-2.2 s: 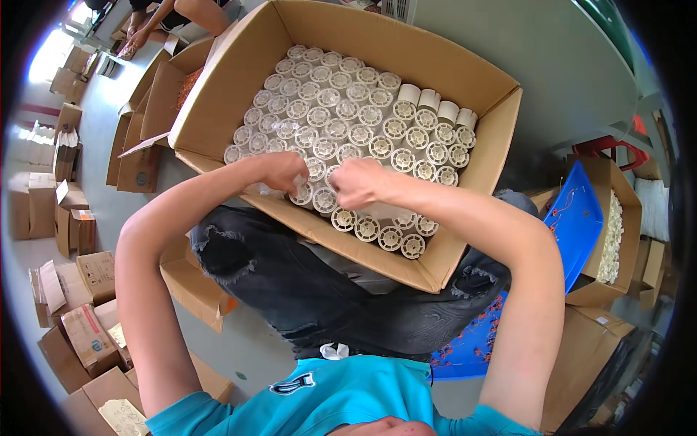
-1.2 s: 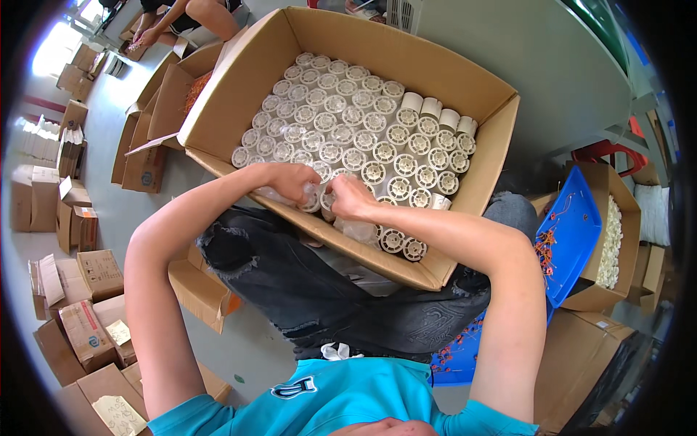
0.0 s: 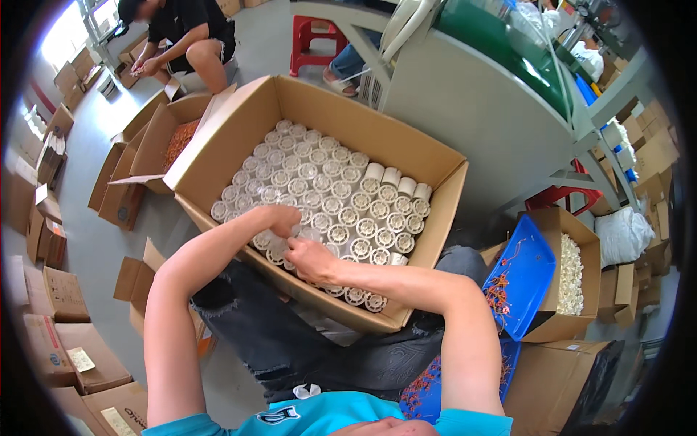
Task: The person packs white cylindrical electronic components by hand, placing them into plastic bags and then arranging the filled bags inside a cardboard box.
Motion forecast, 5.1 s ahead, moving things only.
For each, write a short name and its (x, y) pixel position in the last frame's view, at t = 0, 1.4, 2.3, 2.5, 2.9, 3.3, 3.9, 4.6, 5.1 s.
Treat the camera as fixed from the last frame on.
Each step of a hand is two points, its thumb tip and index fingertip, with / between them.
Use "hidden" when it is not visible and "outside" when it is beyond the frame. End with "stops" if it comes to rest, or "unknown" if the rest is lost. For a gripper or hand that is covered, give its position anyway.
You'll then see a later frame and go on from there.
bunch of clear plastic bags: (272, 209) (281, 207) (279, 197) (277, 197) (290, 212) (299, 205) (293, 195) (307, 205) (313, 173)
bunch of clear plastic bags: (321, 281) (347, 261) (356, 247) (350, 241) (345, 238) (344, 237) (339, 239) (345, 238) (353, 210)
left hand: (287, 238)/(288, 230) (293, 236)/(297, 223) (301, 226)/(310, 212) (302, 226)/(308, 214) (309, 219)/(312, 210) (312, 191)/(315, 180) (314, 208)/(319, 194) (325, 196)/(327, 191) (320, 158)/(323, 149)
right hand: (299, 262)/(293, 257) (322, 245)/(324, 242) (330, 232)/(331, 229) (328, 224)/(326, 220) (326, 217)/(320, 211) (327, 219)/(321, 211) (326, 218)/(328, 216) (335, 211)/(332, 213) (344, 191)/(347, 188)

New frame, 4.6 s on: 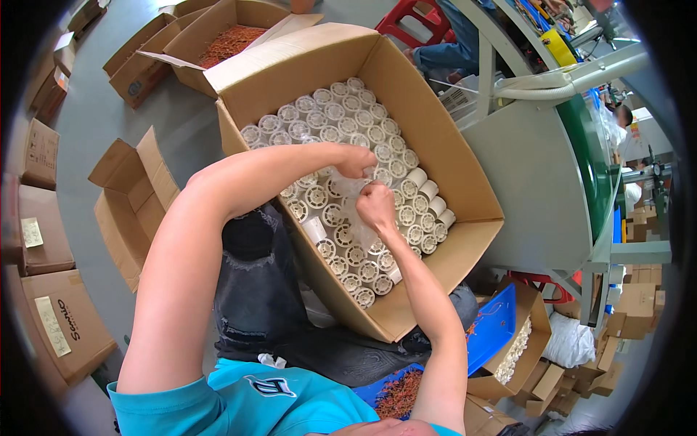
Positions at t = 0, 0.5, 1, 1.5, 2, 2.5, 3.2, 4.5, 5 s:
bunch of clear plastic bags: (340, 174) (360, 146) (337, 140) (337, 139) (349, 162) (355, 163) (371, 144) (340, 130) (355, 134)
bunch of clear plastic bags: (363, 226) (383, 204) (375, 218) (391, 208) (371, 215) (370, 224) (385, 215) (396, 207) (407, 208)
left hand: (362, 176)/(365, 171) (375, 137)/(382, 129) (365, 166)/(369, 158) (359, 170)/(364, 162) (374, 167)/(371, 160) (378, 164)/(366, 151) (394, 133)/(391, 124) (365, 163)/(371, 154) (381, 160)/(380, 151)
right hand: (366, 196)/(361, 196) (384, 182)/(387, 179) (368, 190)/(369, 183) (395, 177)/(394, 175) (364, 186)/(368, 182) (359, 194)/(366, 191) (388, 182)/(385, 178) (392, 175)/(394, 166) (402, 179)/(398, 172)

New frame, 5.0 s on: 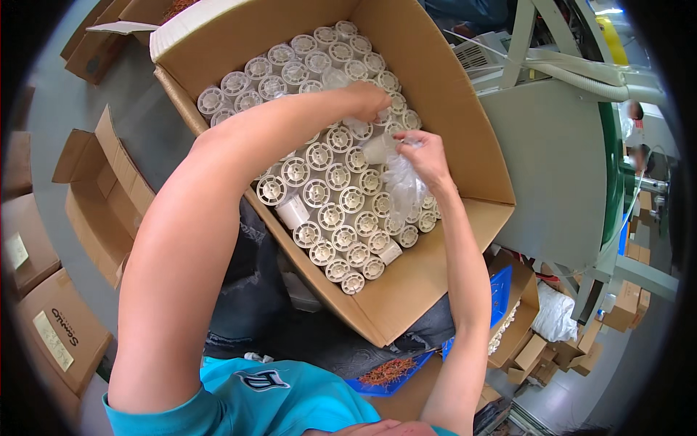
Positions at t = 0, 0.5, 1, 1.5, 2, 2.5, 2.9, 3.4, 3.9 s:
bunch of clear plastic bags: (343, 89) (335, 83) (351, 85) (364, 91) (351, 78) (349, 78) (356, 79) (349, 77) (373, 66)
bunch of clear plastic bags: (404, 183) (407, 183) (396, 175) (410, 151) (407, 158) (410, 145) (423, 145) (408, 158) (441, 203)
left hand: (374, 120)/(373, 110) (367, 114)/(373, 109) (383, 101)/(393, 97) (401, 77)/(405, 68) (389, 106)/(392, 97) (381, 108)/(386, 99) (389, 106)/(400, 100) (391, 111)/(395, 101) (398, 109)/(403, 106)
right hand: (400, 148)/(395, 138) (412, 147)/(411, 137) (390, 142)/(393, 135) (429, 121)/(432, 112) (401, 126)/(408, 122) (430, 122)/(434, 110) (448, 125)/(450, 114) (431, 139)/(429, 123) (453, 161)/(452, 159)

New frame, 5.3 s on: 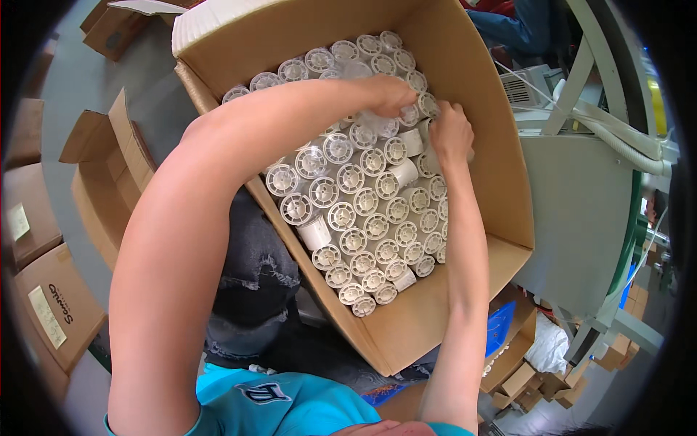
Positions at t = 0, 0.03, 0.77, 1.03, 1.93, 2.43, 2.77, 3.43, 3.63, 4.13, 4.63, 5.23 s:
bunch of clear plastic bags: (362, 93) (361, 93) (380, 97) (396, 104) (400, 89) (416, 75) (391, 65) (341, 102) (338, 101) (352, 56) (357, 86) (340, 95)
bunch of clear plastic bags: (433, 153) (430, 151) (425, 144) (429, 132) (451, 135) (408, 156) (401, 142) (404, 121) (403, 118) (410, 126) (416, 126) (423, 109)
left hand: (401, 115)/(403, 105) (401, 116)/(403, 105) (419, 119)/(423, 112) (439, 82)/(437, 74) (426, 73)/(426, 63) (434, 40)/(428, 35) (411, 44)/(401, 38) (365, 109)/(375, 96) (366, 108)/(370, 97) (373, 97)/(376, 93) (375, 84)/(383, 81) (360, 102)/(365, 94)
right hand: (441, 120)/(442, 107) (438, 117)/(440, 105) (444, 107)/(448, 99) (452, 105)/(456, 95) (476, 108)/(478, 92) (411, 108)/(416, 100) (393, 98)/(399, 91) (420, 84)/(425, 76) (420, 82)/(422, 71) (424, 89)/(425, 80) (425, 90)/(428, 84) (444, 80)/(444, 73)

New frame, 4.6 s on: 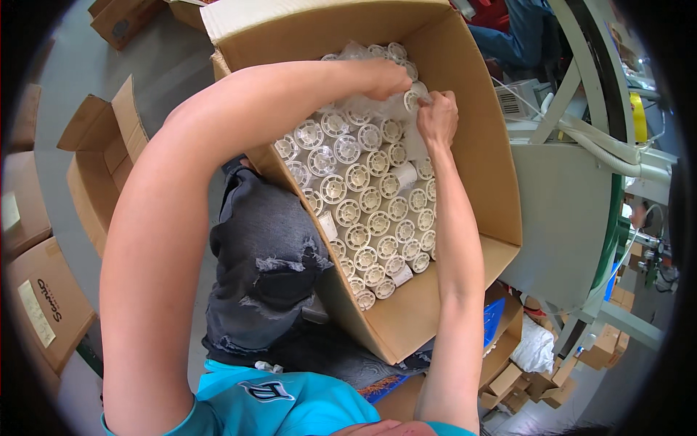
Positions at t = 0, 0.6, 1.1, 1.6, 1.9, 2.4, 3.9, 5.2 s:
bunch of clear plastic bags: (365, 93) (347, 100) (358, 103) (359, 74) (359, 111) (389, 112) (328, 94) (339, 74)
bunch of clear plastic bags: (416, 133) (426, 117) (394, 175) (401, 153) (428, 153) (418, 174) (388, 163) (352, 182)
left hand: (382, 92)/(389, 90) (366, 108)/(371, 101) (372, 107)/(383, 99) (378, 107)/(390, 104) (383, 111)/(386, 101) (418, 107)/(414, 102) (351, 111)/(355, 105) (355, 115)/(360, 113)
right hand: (426, 100)/(429, 95) (446, 92)/(447, 86) (389, 136)/(396, 126) (416, 122)/(419, 115) (443, 121)/(448, 113) (425, 138)/(437, 139) (407, 136)/(409, 127) (349, 144)/(355, 135)

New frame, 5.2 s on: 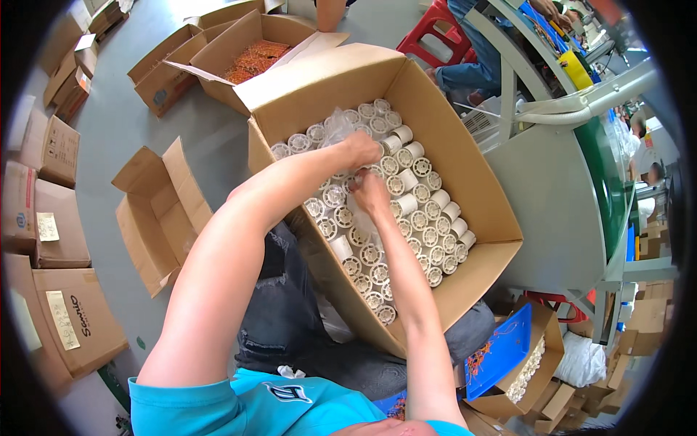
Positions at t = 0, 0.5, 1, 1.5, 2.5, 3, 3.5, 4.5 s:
bunch of clear plastic bags: (340, 131) (341, 151) (349, 169) (335, 138) (318, 138) (317, 131) (322, 163) (295, 138)
bunch of clear plastic bags: (363, 215) (364, 214) (368, 216) (362, 217) (382, 215) (372, 212) (367, 210) (344, 205)
left hand: (357, 161)/(362, 159) (359, 168)/(368, 158) (361, 162)/(368, 151) (357, 164)/(361, 156) (340, 147)/(346, 140) (332, 167)/(341, 160) (336, 166)/(342, 160) (304, 182)/(314, 174)
right hand: (356, 184)/(360, 177) (359, 189)/(359, 181) (367, 179)/(370, 175) (354, 187)/(359, 184) (383, 174)/(387, 171) (330, 188)/(332, 189) (326, 192)/(326, 195) (353, 172)/(349, 164)

